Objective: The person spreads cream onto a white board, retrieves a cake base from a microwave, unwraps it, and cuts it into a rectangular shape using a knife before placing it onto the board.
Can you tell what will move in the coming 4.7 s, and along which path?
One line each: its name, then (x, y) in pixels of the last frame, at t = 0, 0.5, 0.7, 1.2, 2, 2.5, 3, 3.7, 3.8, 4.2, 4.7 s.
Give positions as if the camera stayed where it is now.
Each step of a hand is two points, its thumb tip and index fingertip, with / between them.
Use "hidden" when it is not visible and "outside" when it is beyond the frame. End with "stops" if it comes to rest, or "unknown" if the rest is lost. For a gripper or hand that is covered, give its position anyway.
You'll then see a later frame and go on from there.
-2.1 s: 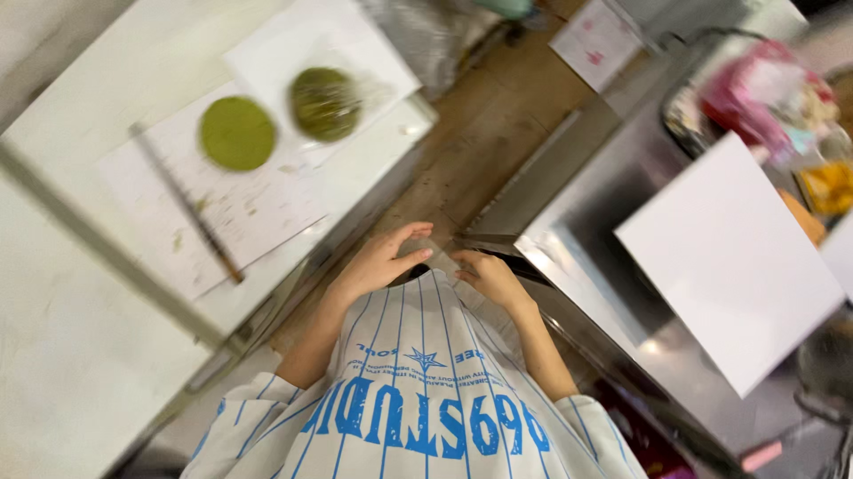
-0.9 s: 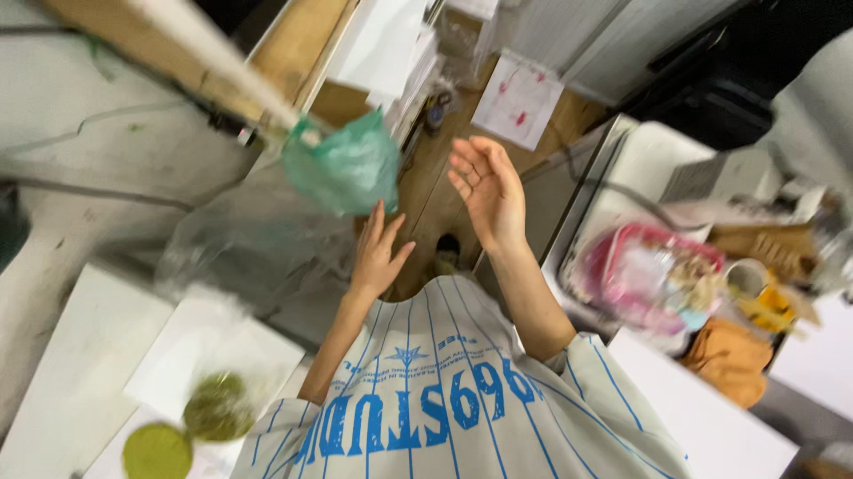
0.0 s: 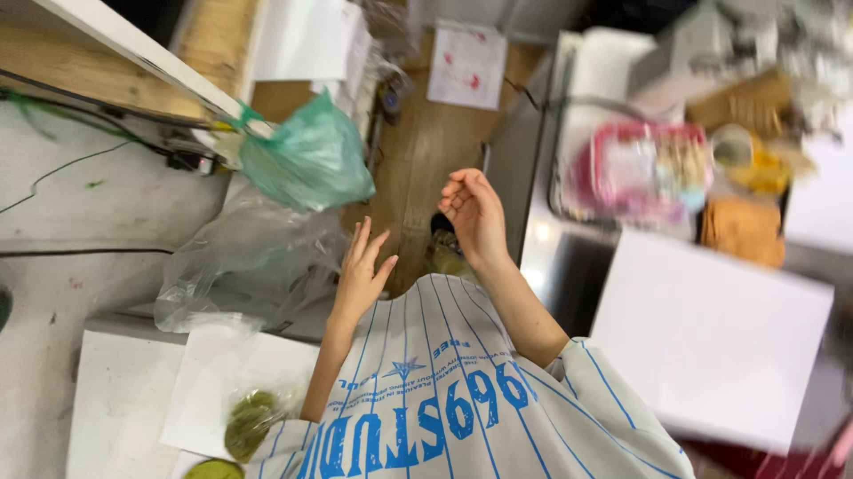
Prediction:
large rectangular white cake board: (709, 339) (709, 339) (709, 339) (642, 351) (704, 358) (716, 347) (694, 330) (675, 333) (678, 330) (697, 319) (700, 322)
pink-handled icing spatula: (790, 385) (790, 385) (790, 385) (716, 370) outside outside (829, 359) outside outside (850, 308) (770, 288)
left hand: (395, 258)/(385, 231) (411, 345)/(414, 318) (420, 362)/(422, 334) (448, 308)/(428, 291) (470, 332)/(452, 323) (473, 326)/(456, 317) (460, 314)/(443, 307) (458, 307)/(441, 299) (461, 306)/(444, 298) (470, 308)/(453, 301) (474, 311)/(454, 303)
right hand: (472, 176)/(457, 180) (518, 301)/(498, 318) (538, 335)/(534, 325) (686, 387)/(706, 385) outside outside (829, 382)/(832, 368) outside outside outside (768, 281)/(768, 282)

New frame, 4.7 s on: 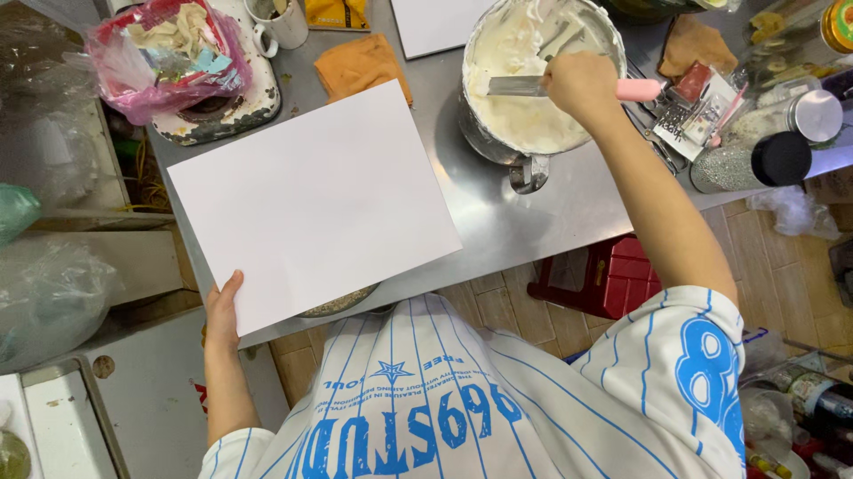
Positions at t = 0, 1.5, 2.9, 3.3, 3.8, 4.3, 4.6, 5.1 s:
large rectangular white cake board: (316, 205) (329, 216) (329, 218) (337, 211) (336, 179) stops
pink-handled icing spatula: (553, 87) (613, 86) (600, 120) (468, 225) (362, 239) (351, 251) (336, 257) (353, 253)
left hand: (240, 274)/(237, 270) (257, 275)/(257, 270) (256, 273)/(260, 269) (277, 263)/(259, 247) (300, 255)/(275, 240) (295, 256)/(274, 242) stops
right hand: (548, 78)/(552, 79) (636, 82)/(630, 69) (605, 112)/(604, 103) (523, 257)/(501, 218) (409, 251)/(400, 226) (412, 251)/(401, 233) (401, 245)/(384, 231) (410, 254)/(401, 235)

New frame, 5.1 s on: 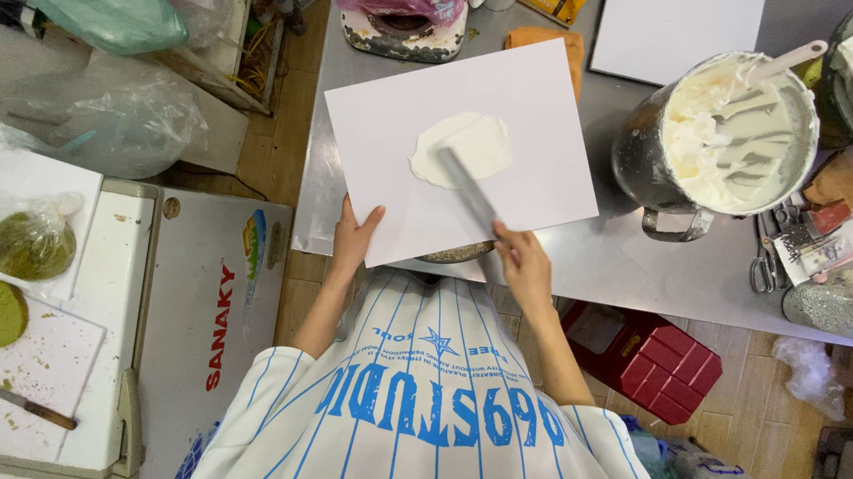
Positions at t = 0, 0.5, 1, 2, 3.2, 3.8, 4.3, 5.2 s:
large rectangular white cake board: (462, 152) (458, 145) (449, 148) (450, 145) (448, 147) (456, 143) (473, 132) (469, 120)
pink-handled icing spatula: (485, 216) (509, 219) (625, 202) (735, 77) (755, 111) (777, 157) (522, 196) (528, 182)
left hand: (381, 207)/(360, 188) (378, 205)/(361, 189) (371, 207)/(354, 192) (368, 202)/(350, 189) (365, 199)/(352, 192) (377, 193)/(357, 179) (389, 178)/(363, 157) (388, 175)/(360, 154)
right hand: (502, 241)/(501, 221) (521, 248)/(514, 228) (629, 238)/(634, 219) (752, 81)/(747, 78) (772, 112)/(770, 112) (805, 190)/(787, 163) (546, 223)/(543, 201) (541, 211)/(539, 194)

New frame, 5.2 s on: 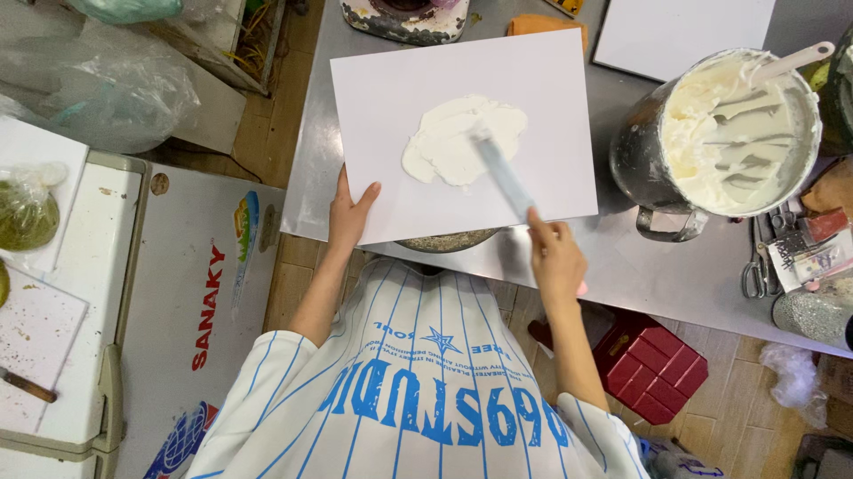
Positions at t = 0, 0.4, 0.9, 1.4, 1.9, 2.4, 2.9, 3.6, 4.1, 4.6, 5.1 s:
large rectangular white cake board: (464, 136) (461, 130) (456, 127) (455, 132) (444, 130) (457, 138) (459, 138) (457, 115) stops
pink-handled icing spatula: (520, 202) (474, 214) (440, 204) (464, 184) (639, 170) (753, 275) (741, 273) (692, 212) hidden hidden hidden
plastic-wrapped green cake: (21, 214) (21, 214) (21, 214) (21, 214) (21, 214) (21, 214) (21, 214) (21, 214) (21, 214) (21, 214) outside
small square white cake board: (33, 186) (33, 186) (33, 186) (33, 186) (33, 186) (33, 186) (33, 186) (33, 186) (33, 186) (33, 186) outside
left hand: (378, 186)/(351, 162) (377, 182)/(350, 158) (375, 184)/(347, 161) (373, 188)/(348, 167) (365, 189)/(340, 168) (376, 195)/(351, 176) (373, 195)/(347, 174) (318, 240)/(320, 231) (203, 313)/(187, 309) (130, 333)/(94, 317) (87, 267)/(46, 269)
right hand: (531, 233)/(530, 215) (496, 243)/(493, 225) (462, 233)/(456, 213) (489, 205)/(483, 185) (611, 221)/(620, 200) (728, 319)/(753, 297) (750, 292)/(737, 307) (685, 222)/(691, 228) (348, 284)/(347, 284) (88, 237)/(31, 218) (73, 195)/(23, 174)

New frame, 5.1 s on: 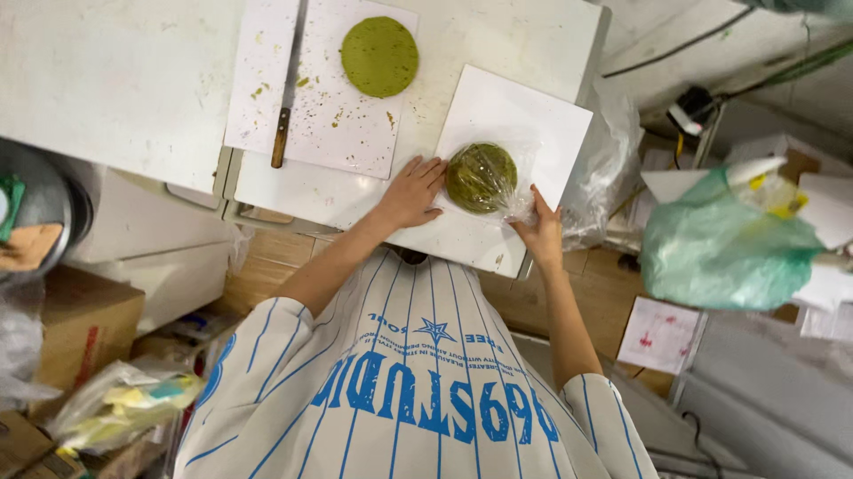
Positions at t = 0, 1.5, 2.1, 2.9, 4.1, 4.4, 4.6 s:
plastic-wrapped green cake: (481, 177) outside stops
small square white cake board: (510, 144) (489, 137) (506, 161) (704, 439) hidden hidden hidden
left hand: (435, 208)/(441, 168) (422, 219)/(444, 179) (431, 163)/(413, 125) outside (696, 428)/(720, 415) (698, 395)/(701, 376) (731, 364)/(717, 347)
right hand: (506, 220)/(535, 183) (532, 126)/(556, 110) (500, 228)/(514, 222) outside (665, 335)/(661, 331) (655, 392)/(650, 384) (651, 412)/(650, 404)

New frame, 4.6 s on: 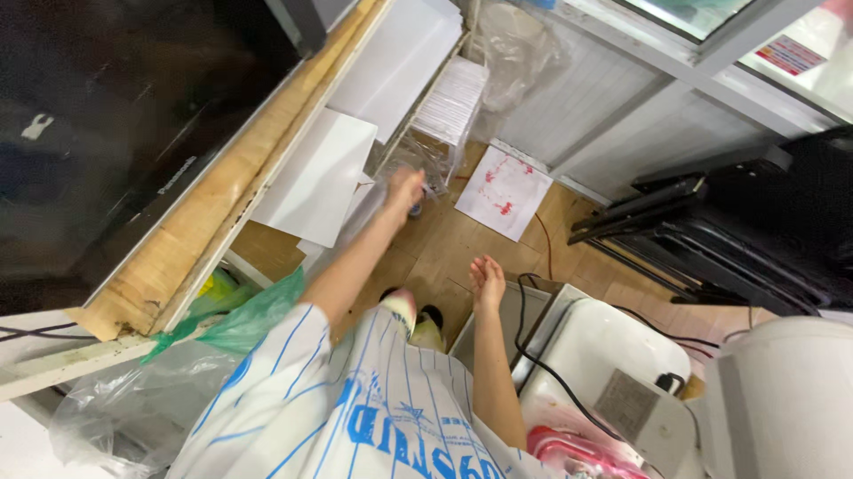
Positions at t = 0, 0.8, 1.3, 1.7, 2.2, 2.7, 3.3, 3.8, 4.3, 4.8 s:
larger square white cake board: hidden hidden (468, 111) (460, 109) (450, 101) (524, 172) (541, 224) (328, 413) outside outside
left hand: (427, 168)/(417, 170) (377, 131)/(392, 139) (413, 160)/(422, 177) (438, 174)/(436, 166) (426, 174)/(401, 148) (412, 172)/(393, 157) (405, 303)/(392, 284) outside outside outside
right hand: (490, 259)/(486, 252) (466, 200)/(460, 195) (443, 138)/(442, 133) (409, 146)/(418, 139) (409, 147)/(409, 129) (550, 225)/(567, 217) (584, 284)/(572, 246) (367, 342)/(333, 350) outside (234, 407)/(234, 400)

